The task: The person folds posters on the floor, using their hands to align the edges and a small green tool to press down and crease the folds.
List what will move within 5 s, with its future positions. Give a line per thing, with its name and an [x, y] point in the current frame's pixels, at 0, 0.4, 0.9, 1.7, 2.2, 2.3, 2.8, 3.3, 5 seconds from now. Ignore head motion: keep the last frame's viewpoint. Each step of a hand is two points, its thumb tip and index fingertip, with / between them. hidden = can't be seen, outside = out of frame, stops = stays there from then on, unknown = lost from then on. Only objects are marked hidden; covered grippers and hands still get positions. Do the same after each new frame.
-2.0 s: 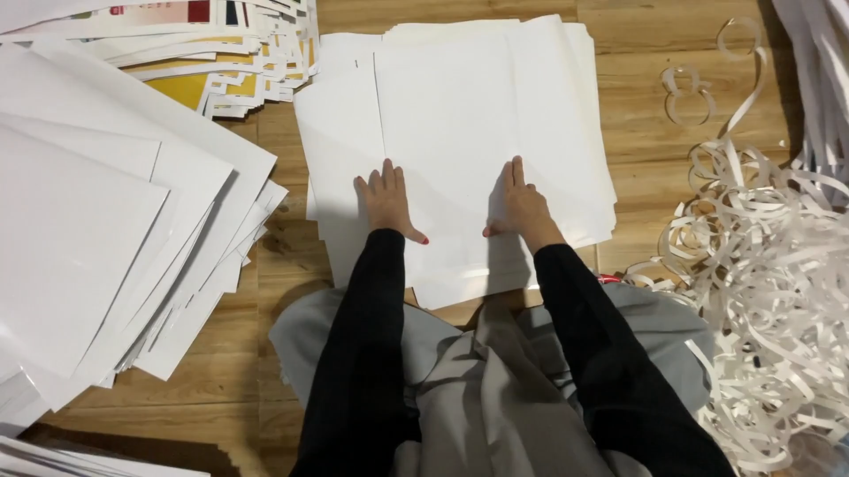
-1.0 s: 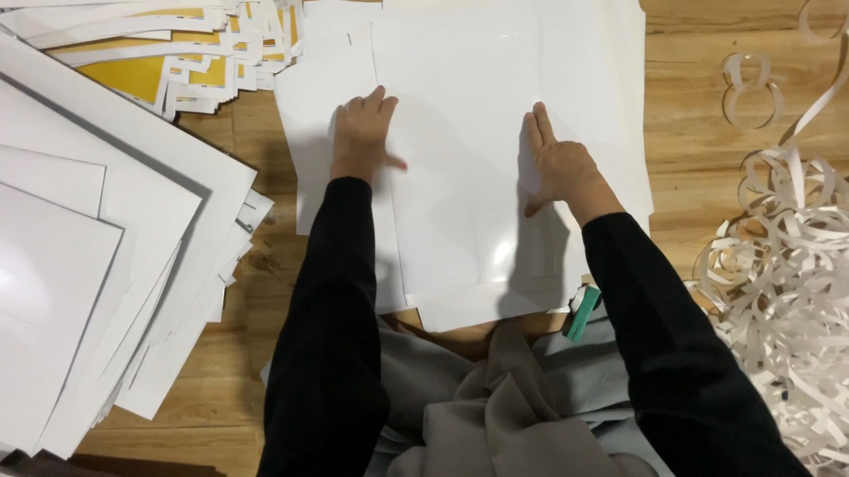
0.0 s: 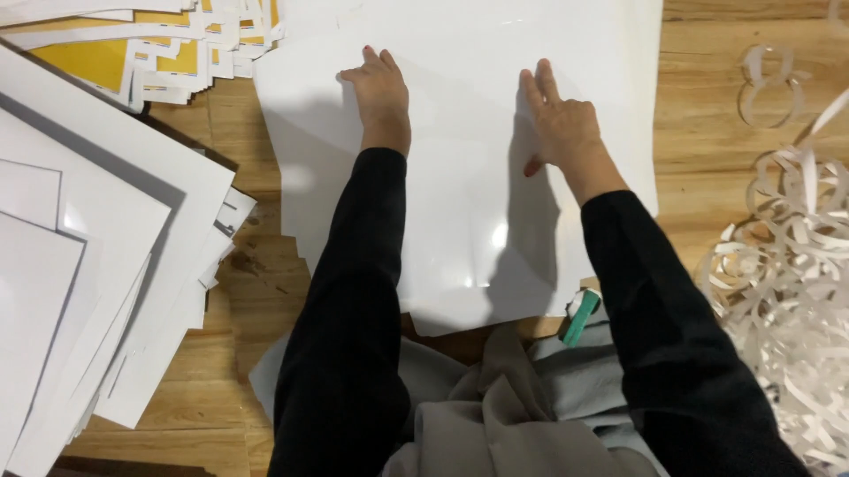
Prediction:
folded white poster: [467, 133] [461, 155] [465, 179] [467, 154] [462, 159] [461, 164] [460, 163] [461, 168] [472, 173]
left hand: [385, 132]/[382, 53] [422, 215]/[408, 182] [411, 286]/[420, 268] [411, 285]/[413, 249] [413, 286]/[414, 252] [411, 287]/[413, 253] [410, 287]/[413, 253] [406, 288]/[413, 257] [414, 276]/[422, 248]
right hand: [525, 180]/[527, 73] [529, 218]/[562, 175] [518, 301]/[528, 265] [432, 314]/[421, 304] [431, 325]/[424, 318] [431, 323]/[423, 310] [432, 314]/[418, 295] [425, 314]/[416, 284] outside

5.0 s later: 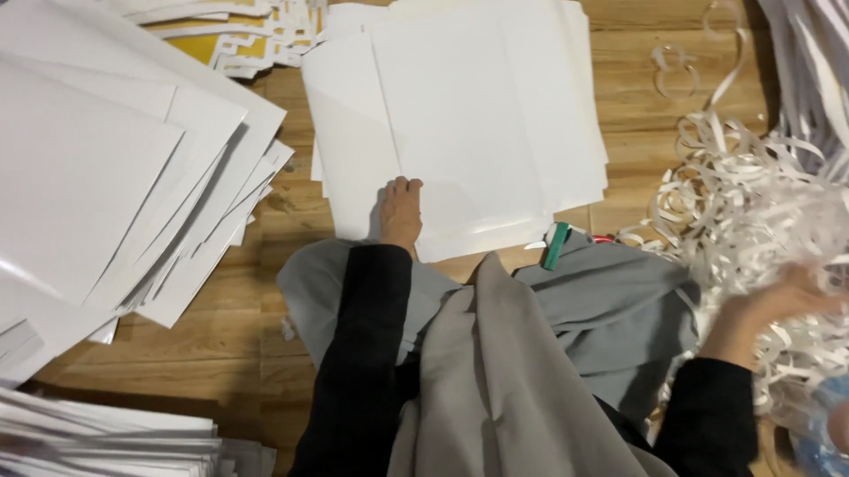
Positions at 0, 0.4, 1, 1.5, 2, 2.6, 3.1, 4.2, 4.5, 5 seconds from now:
left hand: [414, 213]/[420, 187] [457, 258]/[463, 219] [453, 229]/[449, 198] [445, 219]/[451, 213] [451, 212]/[455, 209] [462, 220]/[450, 199] [413, 224]/[408, 198] [412, 211]/[401, 193] [520, 248]/[502, 209] [455, 233]/[408, 216]
right hand: [791, 260]/[800, 267] [537, 199]/[553, 189] [526, 193]/[533, 181] [525, 197]/[527, 185] [487, 218]/[488, 207] [503, 212]/[508, 194] [535, 211]/[545, 193] [498, 240]/[526, 203] stops

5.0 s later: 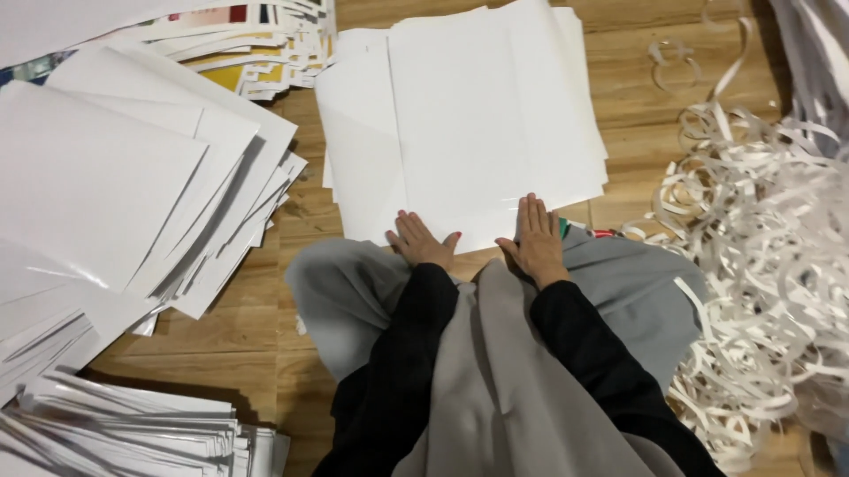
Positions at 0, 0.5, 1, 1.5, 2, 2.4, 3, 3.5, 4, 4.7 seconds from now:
folded white poster: [458, 126] [460, 120] [459, 114] [78, 117] [136, 163] stops
white poster with orange stripe and logos: [547, 109] [547, 109] [547, 109] [547, 109] [547, 109] [547, 109] [454, 127] [455, 131] stops
left hand: [456, 232]/[412, 218] [426, 220]/[395, 207] [420, 194]/[410, 183] [140, 227]/[91, 236] [410, 215]/[386, 180] [445, 251]/[442, 210] [449, 251]/[441, 211] stops
right hand: [495, 240]/[524, 204] [505, 238]/[531, 206] [508, 235]/[532, 206] [506, 228]/[528, 201] [504, 239]/[520, 211] [584, 187]/[591, 180] [569, 159]/[603, 151] [569, 164]/[597, 156] [567, 156]/[598, 143] [583, 157]/[605, 152]

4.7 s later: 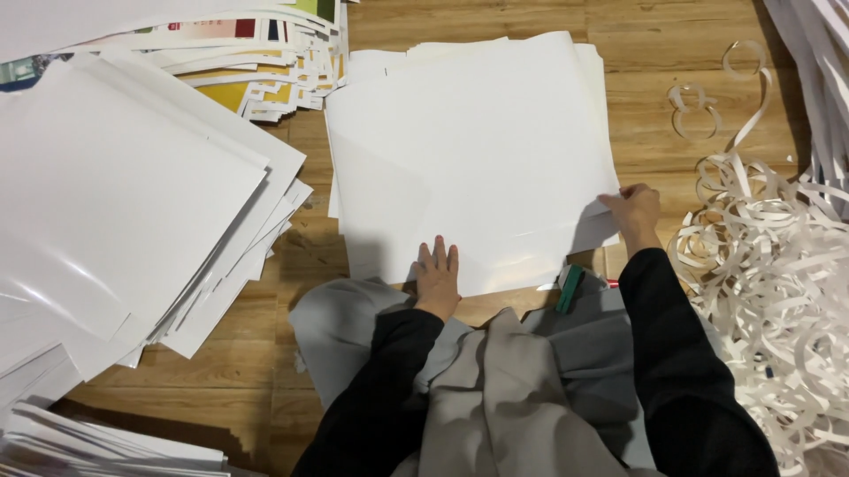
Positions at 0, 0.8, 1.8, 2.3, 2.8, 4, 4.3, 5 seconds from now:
white poster with orange stripe and logos: [471, 170] [484, 208] [495, 334] [492, 316] [510, 291] [529, 311] [539, 311] [543, 311]
left hand: [457, 297]/[452, 249] [490, 312]/[508, 276] [433, 375]/[452, 375] [465, 357]/[471, 323] [450, 330]/[432, 304] [484, 348]/[474, 328] [490, 351]/[488, 324] [474, 360]/[466, 326]
right hand: [599, 200]/[621, 196] [587, 296]/[589, 276] [483, 362]/[497, 290] [466, 342]/[478, 311] [510, 322]/[518, 291] [526, 344]/[530, 333] [519, 354]/[521, 340] [526, 349]/[528, 339]

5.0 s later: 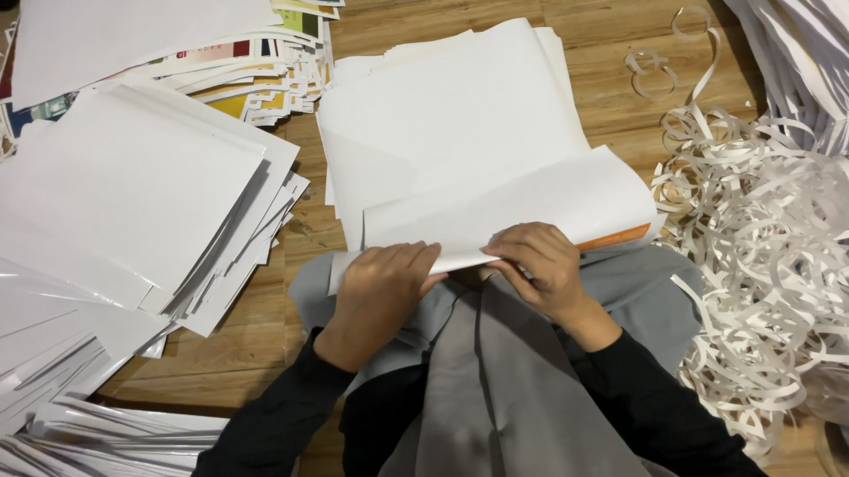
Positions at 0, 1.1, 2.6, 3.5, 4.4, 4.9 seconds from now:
white poster with orange stripe and logos: [491, 216] [491, 213] [469, 229] [444, 236] [428, 224] [459, 217]
left hand: [445, 279]/[435, 250] [429, 280]/[430, 260] [414, 260]/[412, 273] [463, 266]/[455, 277] [462, 257]/[457, 278] [450, 266]/[442, 268]
right hand: [486, 260]/[488, 251] [483, 257]/[483, 253] [513, 263]/[518, 247] [522, 265]/[524, 257] [545, 247]/[548, 240] [561, 241]/[561, 239]

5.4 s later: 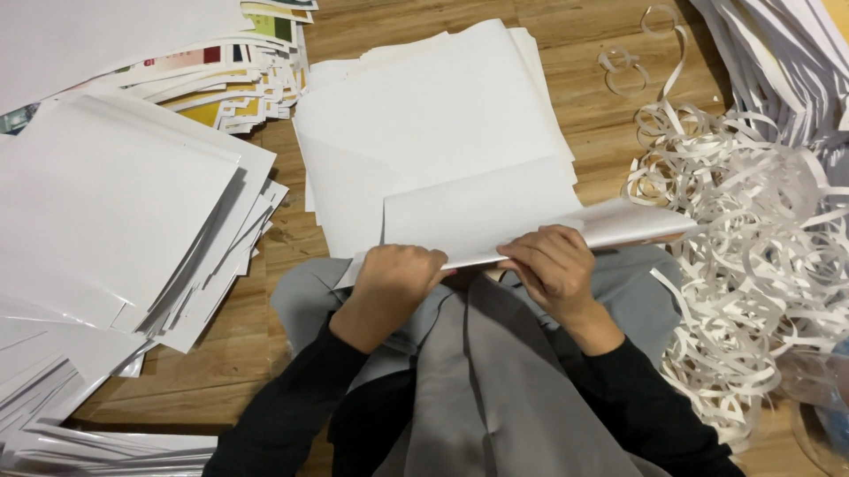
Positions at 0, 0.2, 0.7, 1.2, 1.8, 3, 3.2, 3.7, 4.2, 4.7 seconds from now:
white poster with orange stripe and logos: [484, 223] [483, 224] [480, 232] [483, 227] [470, 241] [320, 158] [362, 139] [329, 167] [368, 191] [398, 168]
left hand: [447, 273]/[434, 270] [447, 279]/[434, 267] [434, 272]/[434, 258] [451, 277]/[441, 273] [406, 276]/[403, 286] [246, 191]/[223, 205] [200, 202]/[134, 180] [275, 176]/[260, 147] [283, 220]/[289, 173] [314, 157]/[289, 126]
right hand: [499, 257]/[502, 249] [507, 256]/[512, 254] [536, 244]/[540, 242] [467, 265]/[472, 267] [538, 264]/[539, 262] [621, 210]/[671, 172] [559, 221]/[642, 134] [476, 310]/[458, 181] [478, 331]/[433, 246] [477, 249]/[493, 211]

